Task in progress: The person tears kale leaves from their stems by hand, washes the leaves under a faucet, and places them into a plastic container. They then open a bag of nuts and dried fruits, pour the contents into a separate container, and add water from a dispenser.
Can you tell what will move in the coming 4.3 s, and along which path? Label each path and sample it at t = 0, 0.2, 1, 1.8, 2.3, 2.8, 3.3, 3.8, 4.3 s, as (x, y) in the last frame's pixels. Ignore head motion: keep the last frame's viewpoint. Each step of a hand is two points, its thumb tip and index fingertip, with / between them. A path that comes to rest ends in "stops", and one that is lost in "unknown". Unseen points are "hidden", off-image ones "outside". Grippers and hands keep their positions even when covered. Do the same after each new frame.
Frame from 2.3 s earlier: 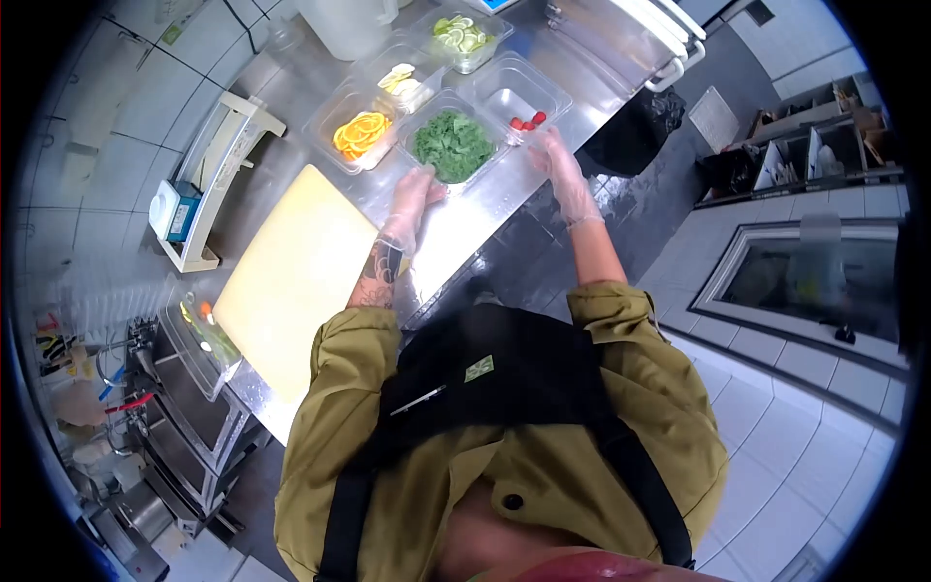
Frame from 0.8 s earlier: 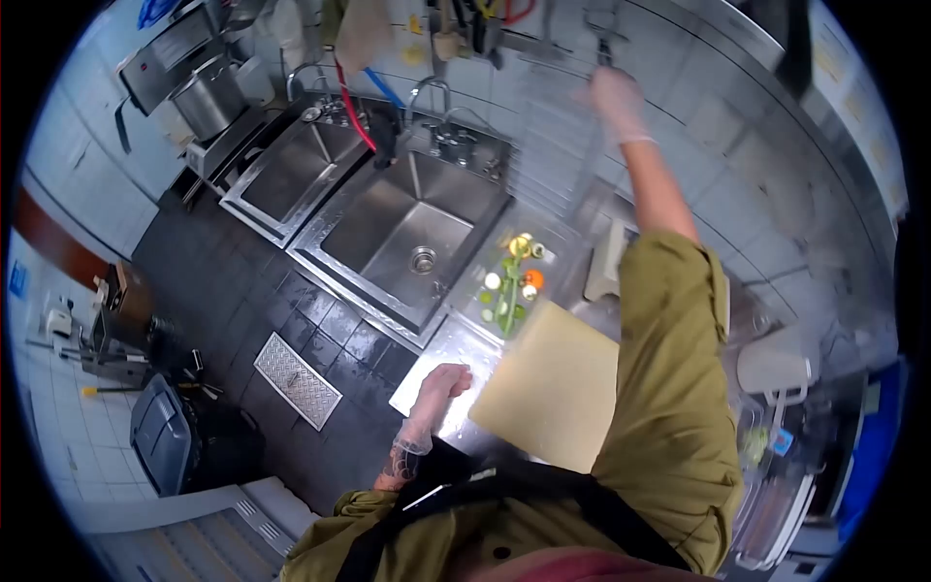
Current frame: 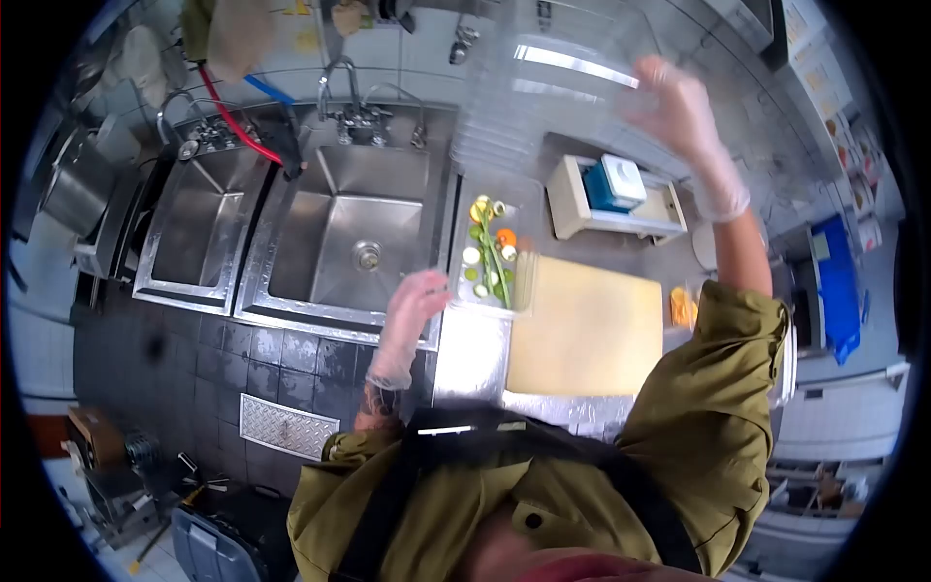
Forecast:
clear square plastic container: (560, 73) (489, 207) (252, 255) (440, 293) (619, 320) stops
clear square plastic container: (564, 61) (497, 193) (393, 227) (602, 350) (673, 320) (672, 309) stops
clear square plastic container: hidden hidden hidden hidden hidden hidden (532, 51) (527, 39) (275, 145)
clear square plastic container: hidden hidden hidden hidden hidden hidden (546, 67) (549, 58) (285, 157)
left hand: (422, 280)/(437, 274) (417, 289)/(444, 245) (271, 307)/(216, 283) (416, 344)/(432, 307) (622, 290)/(616, 286) (551, 93)/(555, 68) (539, 65)/(545, 53) (529, 75)/(523, 64) (254, 205)/(266, 185)
right hand: (631, 102)/(634, 80) (577, 260)/(575, 255) (444, 243)/(429, 267) (636, 381)/(611, 381) (660, 345)/(664, 336) (663, 342)/(671, 332) (670, 386)/(677, 382) (638, 383)/(641, 375) (618, 396)/(620, 391)

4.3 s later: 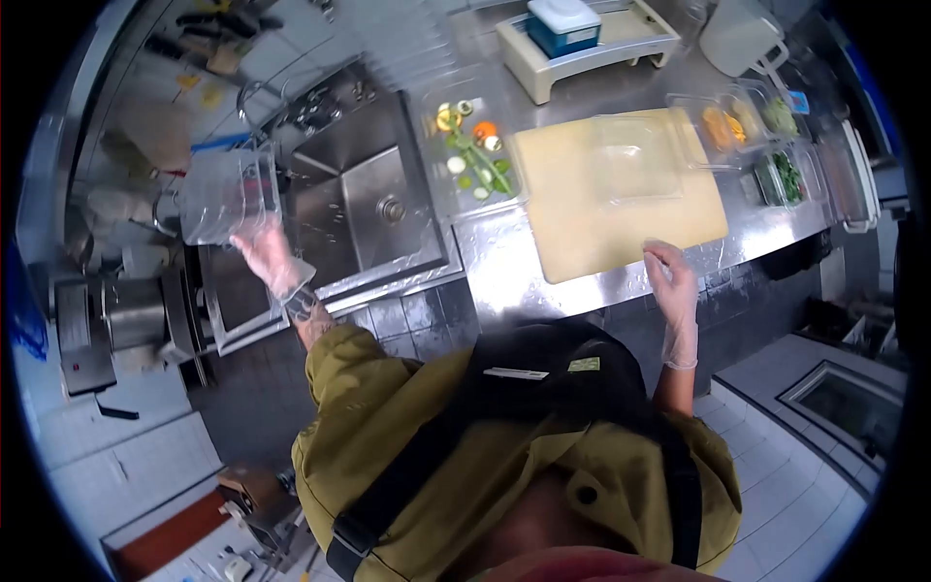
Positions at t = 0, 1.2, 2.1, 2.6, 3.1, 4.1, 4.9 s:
clear square plastic container: (634, 157) (634, 157) (634, 157) (634, 157) (634, 157) (779, 254) (768, 193)
clear square plastic container: (230, 189) (714, 287) (652, 228) (637, 202) (633, 208) stops
clear square plastic container: (234, 195) (720, 289) (709, 214) (706, 205) stops
left hand: (230, 244)/(232, 224) (720, 329)/(734, 328) (658, 282)/(668, 275) (662, 258)/(665, 247) (590, 127)/(576, 133) (773, 269)/(770, 274) (890, 296)/(886, 292)
right hand: (650, 258)/(651, 250) (760, 296)/(740, 285) (751, 239)/(741, 238) (728, 242)/(717, 235) (725, 308)/(711, 303) (802, 357)/(797, 374) unknown

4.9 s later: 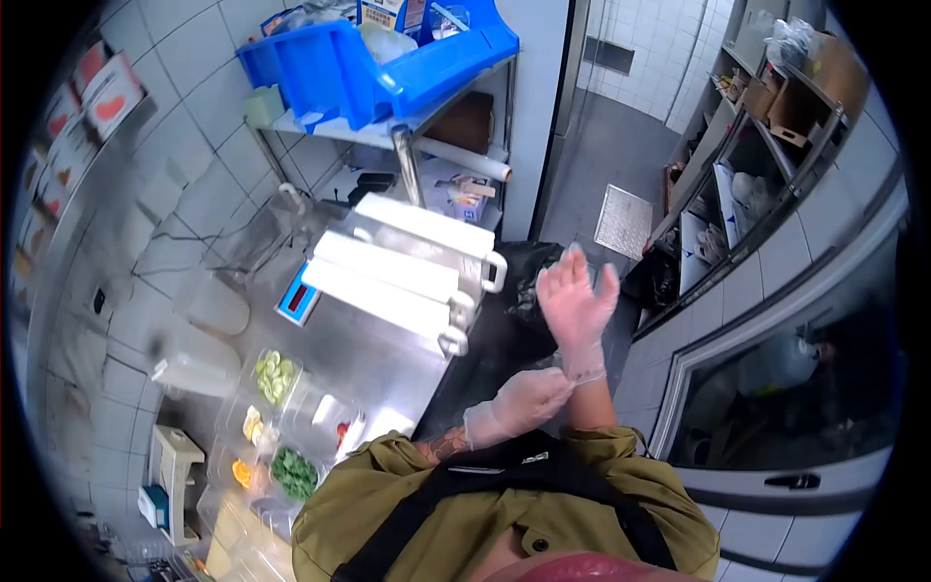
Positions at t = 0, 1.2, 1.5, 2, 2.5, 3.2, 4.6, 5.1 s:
white and green nuts and dry fruits bag: hidden (402, 34) (402, 31) outside (566, 76) (340, 512) (302, 513) (308, 510)
left hand: (574, 394)/(559, 400) (397, 172)/(406, 178) (411, 130)/(413, 137) (401, 164)/(404, 165) (434, 324)/(421, 315) (355, 541)/(359, 532) (305, 522)/(319, 517) (304, 522)/(318, 527)
right hand: (611, 269)/(575, 247) outside/(374, 9) outside outside (509, 20)/(503, 13) (342, 472)/(332, 467) (309, 509)/(313, 506) (299, 493)/(302, 488)

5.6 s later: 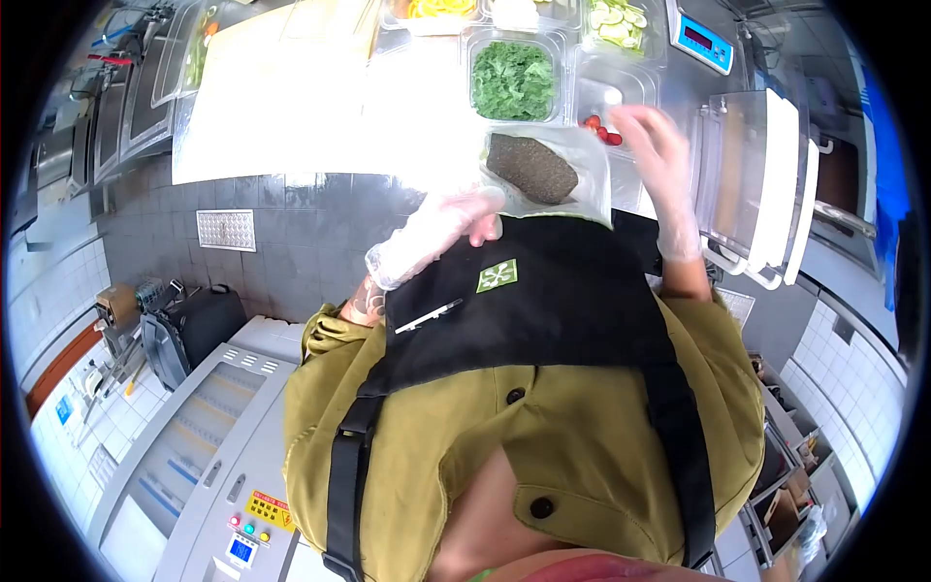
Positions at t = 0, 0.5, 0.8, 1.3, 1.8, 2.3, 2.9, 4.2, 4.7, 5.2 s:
white and green nuts and dry fruits bag: (544, 175) (535, 182) (513, 187) (458, 134) (439, 134) (447, 174) (450, 161) (440, 136) (430, 144) (427, 140)
left hand: (496, 200)/(491, 223) (484, 191)/(485, 202) (441, 243)/(422, 144) (464, 184)/(438, 100) (472, 183)/(476, 131) (430, 169)/(404, 106) (452, 171)/(447, 106) (472, 180)/(485, 130) (431, 153)/(473, 127) (417, 137)/(463, 113)
right hand: (613, 127)/(617, 119) (597, 218)/(590, 202) (592, 215)/(586, 197) (491, 160)/(442, 102) (449, 121)/(358, 82) (502, 178)/(446, 150) (469, 138)/(403, 106) (416, 78)/(361, 62) (417, 110)/(349, 96) (405, 102)/(338, 92)

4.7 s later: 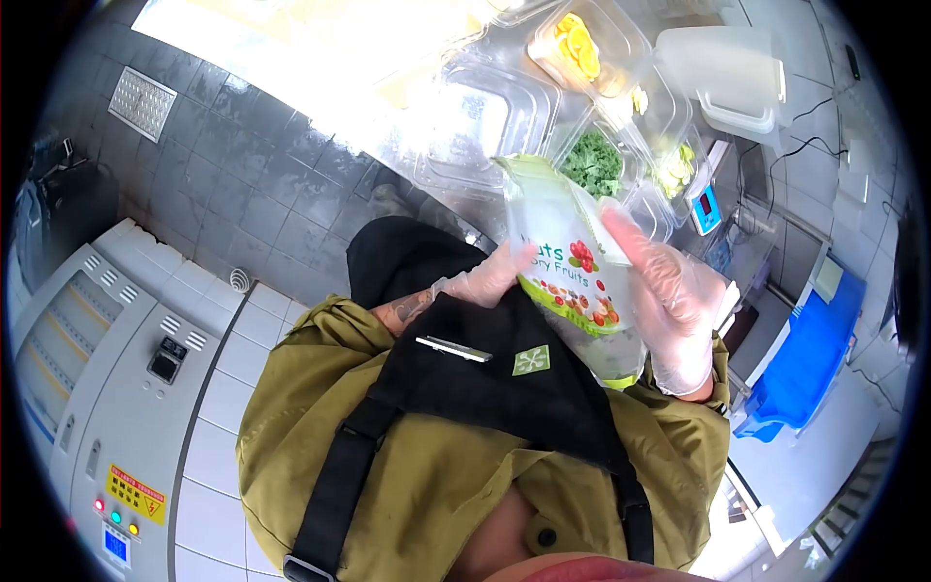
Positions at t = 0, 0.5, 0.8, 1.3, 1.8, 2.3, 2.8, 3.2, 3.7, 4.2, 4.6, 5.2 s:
white and green nuts and dry fruits bag: (575, 265) (576, 259) (574, 254) (584, 237) (580, 231) (582, 237) (588, 243) (592, 246) (595, 248) (597, 248) (596, 248) (597, 257)
left hand: (536, 244)/(567, 229) (524, 211)/(567, 209) (522, 201)/(568, 203) unknown
right hand: (628, 267)/(615, 216) (628, 253)/(608, 197) (640, 244)/(613, 191) (650, 226)/(628, 166) (641, 201)/(615, 155) (638, 191)/(614, 134) (649, 197)/(626, 157) (646, 198)/(632, 147) (660, 205)/(642, 166) (666, 201)/(650, 161) (660, 198)/(644, 160) (669, 212)/(653, 163)

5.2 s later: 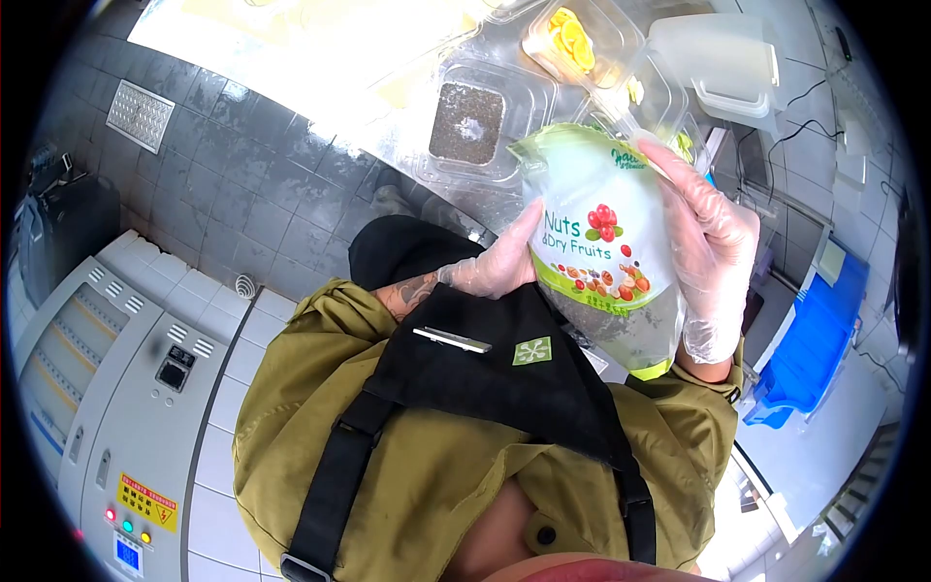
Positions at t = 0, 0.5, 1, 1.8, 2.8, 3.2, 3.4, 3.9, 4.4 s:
clear square plastic container: (482, 119) (482, 119) (482, 119) (482, 119) (482, 119) (482, 119) (482, 119) (482, 119) (312, 209)
white and green nuts and dry fruits bag: (602, 240) (606, 244) (609, 256) (609, 263) (620, 287) (677, 296) (673, 281) stops
right hand: (669, 196)/(651, 147) (673, 207)/(657, 154) (687, 250)/(689, 215) (691, 302)/(702, 285) (666, 315)/(670, 308) (728, 292)/(733, 286) (726, 279)/(730, 269) (613, 352)/(610, 349) (339, 337)/(329, 342)

